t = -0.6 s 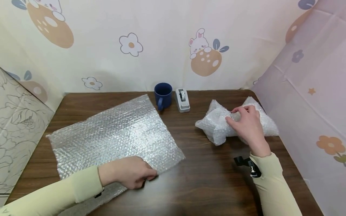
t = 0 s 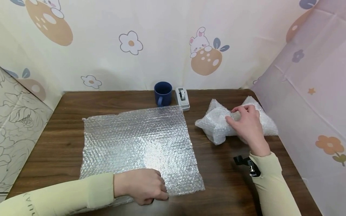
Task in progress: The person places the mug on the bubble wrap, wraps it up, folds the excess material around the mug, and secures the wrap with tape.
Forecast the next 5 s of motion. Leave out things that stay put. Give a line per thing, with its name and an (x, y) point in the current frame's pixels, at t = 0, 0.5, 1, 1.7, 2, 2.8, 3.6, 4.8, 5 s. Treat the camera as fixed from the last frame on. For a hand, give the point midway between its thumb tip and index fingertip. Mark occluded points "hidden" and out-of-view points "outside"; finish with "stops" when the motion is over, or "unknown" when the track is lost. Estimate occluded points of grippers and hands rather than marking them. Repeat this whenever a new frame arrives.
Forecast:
white tape dispenser: (182, 99) (182, 99) (182, 99) (182, 99) (182, 99) (168, 99) stops
left hand: (160, 198) (162, 200) (157, 158) (145, 151) stops
right hand: (236, 115) (225, 112) (227, 115) (202, 110) (175, 108) (179, 102) stops

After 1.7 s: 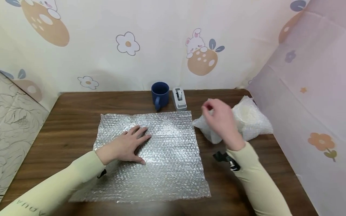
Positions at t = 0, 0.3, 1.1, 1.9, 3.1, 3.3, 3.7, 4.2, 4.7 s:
right hand: (209, 108) (183, 107) (185, 101) (183, 101) (182, 100) (183, 100) (183, 103) (183, 103) (181, 106)

